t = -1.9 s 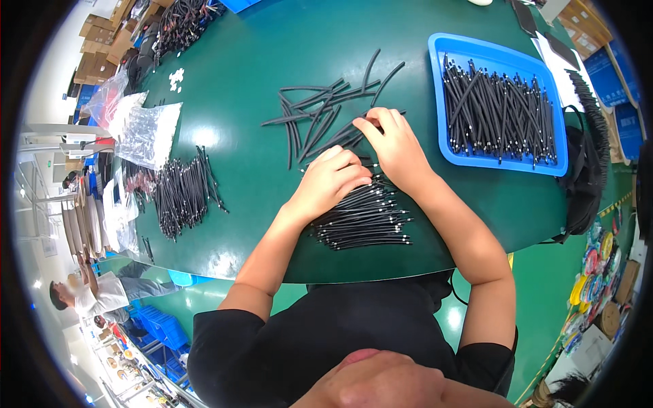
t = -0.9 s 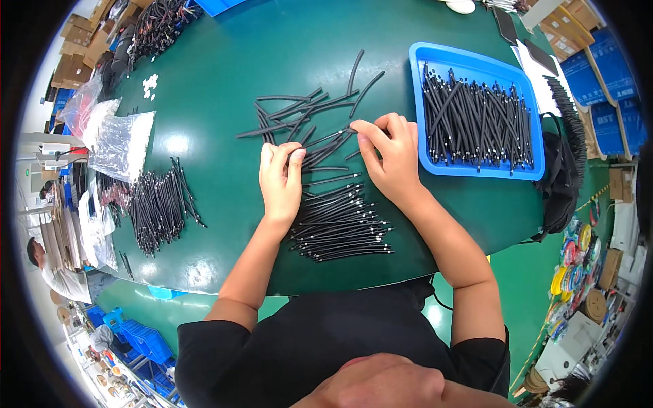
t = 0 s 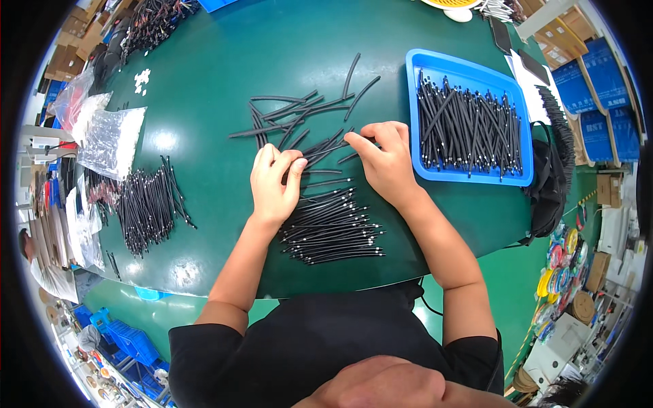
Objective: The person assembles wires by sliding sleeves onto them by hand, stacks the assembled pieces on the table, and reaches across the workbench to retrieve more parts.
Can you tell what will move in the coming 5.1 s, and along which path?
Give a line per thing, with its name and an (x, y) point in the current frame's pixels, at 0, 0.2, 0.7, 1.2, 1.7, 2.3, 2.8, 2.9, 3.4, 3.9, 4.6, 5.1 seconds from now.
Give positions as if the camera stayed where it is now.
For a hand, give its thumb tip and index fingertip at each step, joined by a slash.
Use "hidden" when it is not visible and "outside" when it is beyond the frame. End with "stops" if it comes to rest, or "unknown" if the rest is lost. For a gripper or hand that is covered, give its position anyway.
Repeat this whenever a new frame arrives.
thin black wire with metal ends: (309, 155) (306, 158) (326, 172) (336, 171) (360, 152) hidden hidden hidden hidden hidden hidden hidden
black sleeve tube: (375, 142) (364, 149) (339, 172) (339, 171) (361, 153) hidden hidden hidden hidden hidden hidden hidden
thin black wire with metal ends: hidden hidden hidden hidden hidden (305, 174) (295, 165) (297, 166) (318, 184) (301, 167) (303, 157) (339, 165)
black sleeve tube: hidden hidden (368, 154) (368, 154) (368, 154) (368, 154) (372, 149) (366, 148) (370, 150) (360, 158) (359, 159) (352, 166)
left hand: (302, 159)/(297, 155) (305, 161)/(299, 160) (301, 182)/(318, 134) (279, 175)/(307, 130) (329, 179)/(331, 170) (323, 175)/(326, 165) (313, 168)/(315, 159) (315, 167)/(316, 157) (333, 181)/(332, 175) (318, 164)/(315, 162) (274, 159)/(278, 132) (295, 196)/(318, 130)
right hand: (363, 148)/(349, 137) (353, 156)/(339, 147) (328, 177)/(321, 166) (331, 176)/(319, 164) (344, 147)/(338, 138) (390, 124)/(386, 108) (349, 154)/(347, 145) (345, 157)/(347, 152) (353, 152)/(353, 147) (344, 158)/(345, 152) (343, 160)/(342, 153) (338, 168)/(335, 160)

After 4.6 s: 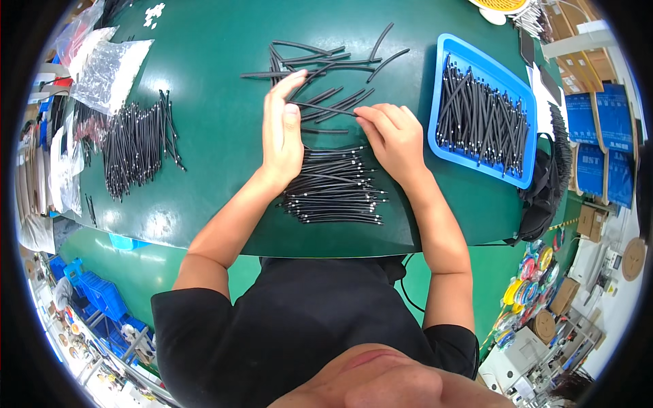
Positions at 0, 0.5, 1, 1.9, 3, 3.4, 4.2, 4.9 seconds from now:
thin black wire with metal ends: (321, 108) (359, 122) (372, 128) (412, 107) (461, 108) hidden hidden hidden
black sleeve tube: (382, 120) (374, 125) (374, 129) (413, 109) (461, 110) hidden hidden hidden
thin black wire with metal ends: hidden hidden hidden hidden hidden hidden (308, 141) (305, 112)
black sleeve tube: hidden hidden hidden hidden hidden hidden (377, 98) (369, 111)
left hand: (293, 102)/(300, 77) (316, 141)/(344, 83) (332, 159)/(351, 90) (347, 153)/(350, 91) (351, 161)/(348, 154) (346, 135)/(341, 128) (331, 139)/(329, 124) (325, 115)/(322, 107)
right hand: (360, 120)/(361, 112) (353, 127)/(353, 118) (349, 131)/(348, 122) (406, 102)/(401, 93) (451, 93)/(453, 90) (339, 118)/(336, 106) (359, 103)/(360, 90) (346, 113)/(347, 107)

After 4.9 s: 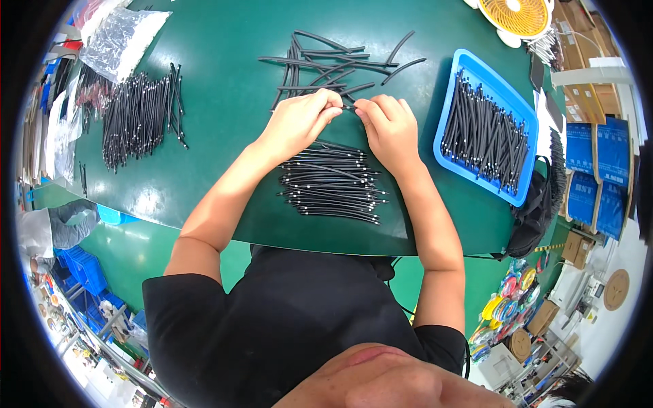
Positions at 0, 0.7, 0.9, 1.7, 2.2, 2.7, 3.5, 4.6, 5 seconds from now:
thin black wire with metal ends: (316, 105) (324, 109) (323, 100) (424, 91) (408, 110) (450, 99) hidden hidden hidden
black sleeve tube: (380, 112) (382, 113) (384, 112) (424, 92) (408, 111) (450, 100) hidden hidden hidden
thin black wire with metal ends: hidden hidden hidden hidden hidden (330, 150) (307, 109) (311, 105) (312, 106)
black sleeve tube: hidden hidden hidden (372, 118) (372, 118) (372, 118) (371, 113) (369, 117) (386, 120)
left hand: (336, 111)/(334, 102) (328, 102)/(328, 96) (273, 66)/(299, 64) (342, 116)/(349, 97) (353, 141)/(354, 134) (357, 159)/(353, 149) (334, 113)/(327, 109) (321, 105)/(330, 93) (325, 105)/(332, 97)
right hand: (357, 112)/(359, 106) (352, 117)/(353, 111) (358, 110)/(360, 104) (416, 91)/(418, 77) (403, 105)/(398, 91) (443, 96)/(444, 80) (359, 111)/(363, 104) (351, 118)/(349, 103) (368, 111)/(374, 98)

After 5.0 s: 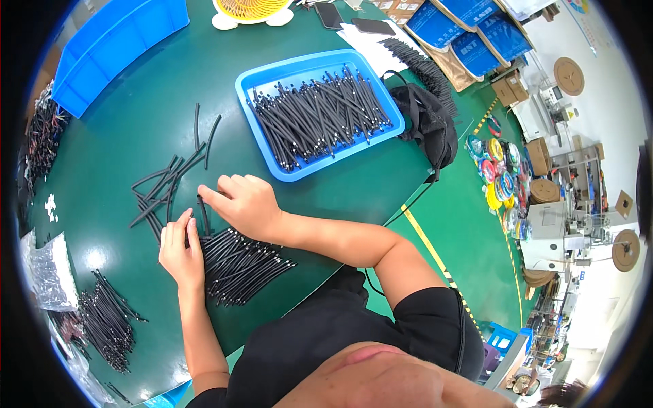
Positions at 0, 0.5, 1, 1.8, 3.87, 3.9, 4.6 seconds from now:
thin black wire with metal ends: (183, 230) (186, 228) (190, 226) (200, 223) hidden hidden hidden
black sleeve tube: (223, 196) (224, 208) (226, 212) (223, 213) hidden hidden hidden
thin black wire with metal ends: hidden hidden hidden hidden (214, 232) (209, 229) (194, 221)
left hand: (189, 221)/(188, 211) (194, 221)/(194, 213) (199, 222)/(198, 217) (156, 232)/(180, 197) (223, 229)/(218, 224) (215, 224)/(210, 221) (196, 219)/(193, 214)
right hand: (213, 199)/(206, 188) (210, 213)/(205, 206) (208, 221)/(208, 214) (213, 224)/(211, 218) (219, 187)/(214, 179) (218, 190)/(211, 183) (217, 200)/(212, 198)

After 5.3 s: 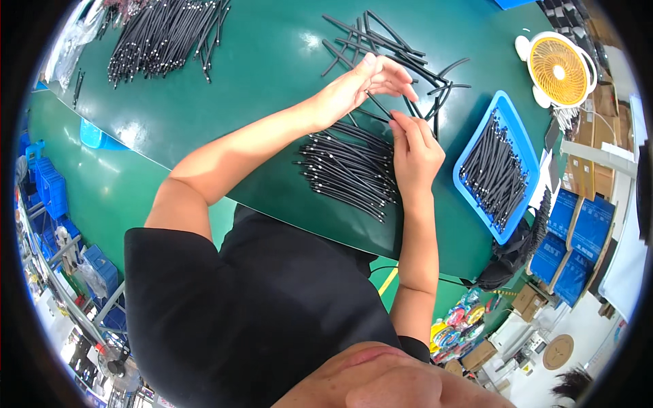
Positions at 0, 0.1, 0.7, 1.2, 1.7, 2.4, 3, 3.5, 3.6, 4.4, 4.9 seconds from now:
thin black wire with metal ends: (382, 106) (394, 121) (425, 126) (451, 123) (507, 160) hidden hidden hidden hidden hidden hidden
black sleeve tube: (403, 129) (402, 126) (425, 127) (450, 125) (507, 161) hidden hidden hidden hidden hidden hidden
thin black wire with metal ends: hidden hidden (385, 121) (385, 121) (383, 122) (377, 90) (380, 96) (379, 97) (381, 98) (379, 122) (386, 131)
black sleeve tube: hidden hidden hidden (415, 110) (415, 110) (443, 125) (440, 123) (439, 125) (438, 126) (393, 131) (391, 135)
left hand: (369, 50)/(411, 82) (374, 61)/(417, 96) (375, 66)/(409, 83) (391, 95)/(403, 102) (380, 122)/(382, 114) (379, 92)/(377, 87) (381, 95)/(379, 93) (380, 96)/(380, 94) (380, 96)/(380, 93) (365, 61)/(398, 94) (375, 74)/(403, 109)
right hand: (391, 123)/(393, 115) (384, 125)/(388, 117) (423, 124)/(424, 115) (450, 125)/(448, 113) (509, 144)/(526, 143) (421, 116)/(424, 102) (418, 116)/(419, 108) (421, 121)/(417, 110) (419, 119)/(416, 110) (375, 126)/(377, 116) (368, 129)/(370, 119)

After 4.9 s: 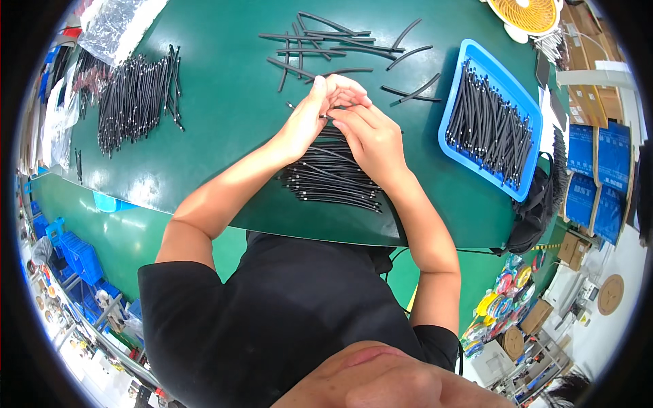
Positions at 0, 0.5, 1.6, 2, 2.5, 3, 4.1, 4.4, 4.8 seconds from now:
thin black wire with metal ends: (352, 121) (416, 103) hidden hidden hidden hidden hidden hidden hidden
black sleeve tube: (359, 123) (416, 104) hidden hidden hidden hidden hidden hidden hidden
thin black wire with metal ends: hidden hidden (329, 101) (327, 101) (347, 101) (363, 113) (372, 114) (493, 116) hidden
black sleeve tube: (410, 96) (410, 96) (397, 105) (388, 110) (385, 113) (375, 117) (378, 116) (494, 117) hidden
thin black wire with metal ends: hidden hidden hidden hidden hidden hidden hidden (344, 132) (340, 90)
black sleeve tube: (417, 92) (417, 92) (417, 92) (417, 92) (417, 92) (417, 92) (417, 92) (417, 92) (404, 117)
left hand: (316, 71)/(363, 94) (335, 85)/(356, 90) (350, 102)/(349, 95) (351, 109)/(349, 101) (321, 74)/(351, 88) (321, 86)/(372, 83) (325, 92)/(370, 75) (352, 126)/(352, 108) (344, 97)/(341, 90)
right hand: (337, 125)/(334, 115) (406, 94)/(406, 80) (370, 106)/(375, 95) (361, 113)/(364, 104) (359, 109)/(363, 102) (350, 115)/(357, 110) (354, 113)/(359, 107) (484, 91)/(505, 83) (399, 114)/(392, 106)

